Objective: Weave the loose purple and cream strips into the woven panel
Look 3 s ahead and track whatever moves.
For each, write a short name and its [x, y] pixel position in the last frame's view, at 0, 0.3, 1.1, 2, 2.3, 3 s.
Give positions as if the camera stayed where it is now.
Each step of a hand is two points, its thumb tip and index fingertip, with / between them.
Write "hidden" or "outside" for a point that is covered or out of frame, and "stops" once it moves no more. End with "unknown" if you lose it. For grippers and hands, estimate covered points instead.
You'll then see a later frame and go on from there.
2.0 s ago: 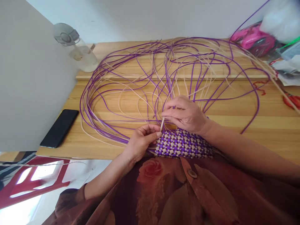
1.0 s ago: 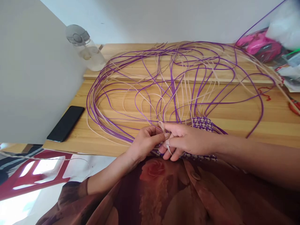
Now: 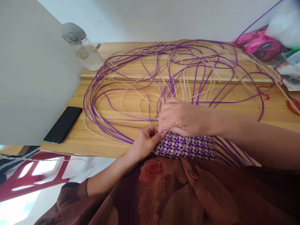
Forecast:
purple and cream woven panel: [184, 146] [184, 143] [185, 151] [176, 151] [185, 148] [184, 149]
cream strip: [164, 133] [162, 124] stops
right hand: [165, 127]/[164, 135] [163, 116]/[162, 120] [171, 135]/[177, 139] [181, 142]/[181, 147] [168, 126]/[168, 131] [181, 139]/[180, 142]

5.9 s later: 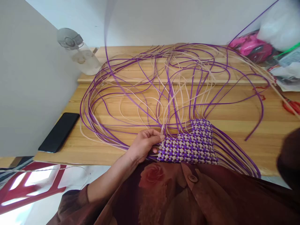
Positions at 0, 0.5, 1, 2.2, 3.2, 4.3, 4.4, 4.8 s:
purple and cream woven panel: [187, 146] [187, 145] [187, 146] [191, 139] [188, 148] [181, 150] [180, 149] [184, 140]
cream strip: [163, 129] hidden hidden [168, 151] [169, 152] hidden hidden hidden
left hand: [166, 136]/[161, 139] [166, 138]/[162, 137] [162, 136]/[161, 135] [167, 140]/[164, 142] [166, 135]/[162, 140] [169, 134]/[165, 131] [169, 131]/[165, 129] [167, 124]/[164, 122]

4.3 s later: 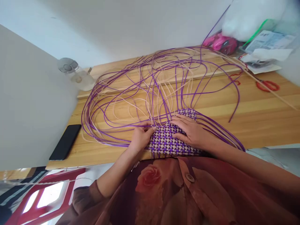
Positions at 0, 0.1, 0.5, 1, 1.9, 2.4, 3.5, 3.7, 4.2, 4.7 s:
purple and cream woven panel: [171, 139] [170, 139] [174, 131] [171, 124] [176, 126] [172, 125] [178, 127] stops
purple strip: hidden hidden hidden hidden hidden hidden hidden hidden [166, 103] [175, 106]
left hand: [158, 127]/[155, 126] [158, 125]/[155, 124] [157, 119]/[155, 119] [155, 115]/[152, 115] [165, 110]/[160, 119] [169, 110]/[168, 117] [170, 116]/[168, 116] [171, 116]/[167, 116] [170, 116]/[168, 117] [170, 116]/[168, 120]
right hand: [174, 135]/[170, 123] [173, 133]/[169, 121] [172, 127]/[169, 116] [171, 119]/[167, 110] [180, 117]/[176, 112] [176, 123]/[172, 117] [170, 107]/[163, 108] [171, 106]/[164, 107] [169, 104]/[169, 107] [185, 99]/[181, 102]

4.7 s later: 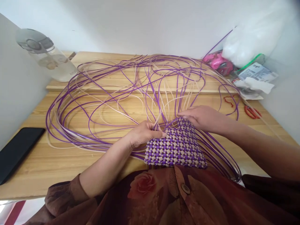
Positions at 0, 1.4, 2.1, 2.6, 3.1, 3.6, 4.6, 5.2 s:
purple and cream woven panel: [175, 148] [174, 155] [174, 148] [175, 146] [175, 148] [174, 152] [173, 152] [172, 151]
purple strip: [172, 121] [169, 143] [169, 145] stops
cream strip: hidden hidden [162, 121] [176, 118] [173, 123] [169, 129] [167, 130] [168, 132]
left hand: [168, 136]/[164, 139] [169, 131]/[166, 131] stops
right hand: [185, 116]/[179, 118] [164, 133]/[159, 124] [163, 126]/[161, 127] [174, 107]/[178, 113] unknown

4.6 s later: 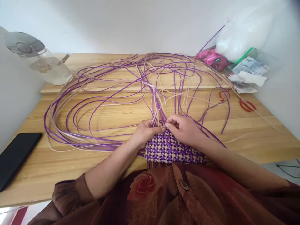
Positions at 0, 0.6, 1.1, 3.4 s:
purple and cream woven panel: [172, 148] [170, 148] [173, 148] [178, 146]
cream strip: [165, 127] [166, 129] [168, 129] [185, 93]
right hand: [168, 125]/[169, 127] [169, 130]/[171, 132] [171, 129]/[174, 132] [192, 81]/[203, 87]

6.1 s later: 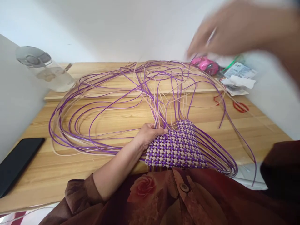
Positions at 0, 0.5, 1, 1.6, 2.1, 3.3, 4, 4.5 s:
purple and cream woven panel: [176, 149] [176, 148] [175, 147] [168, 149] [168, 147] [170, 147] [174, 149] hidden
purple strip: hidden hidden [166, 134] [171, 135] [172, 139] [169, 138] [172, 142] [169, 111]
cream strip: hidden [136, 125] [136, 123] [137, 122] [139, 121] [139, 118] [138, 118] hidden

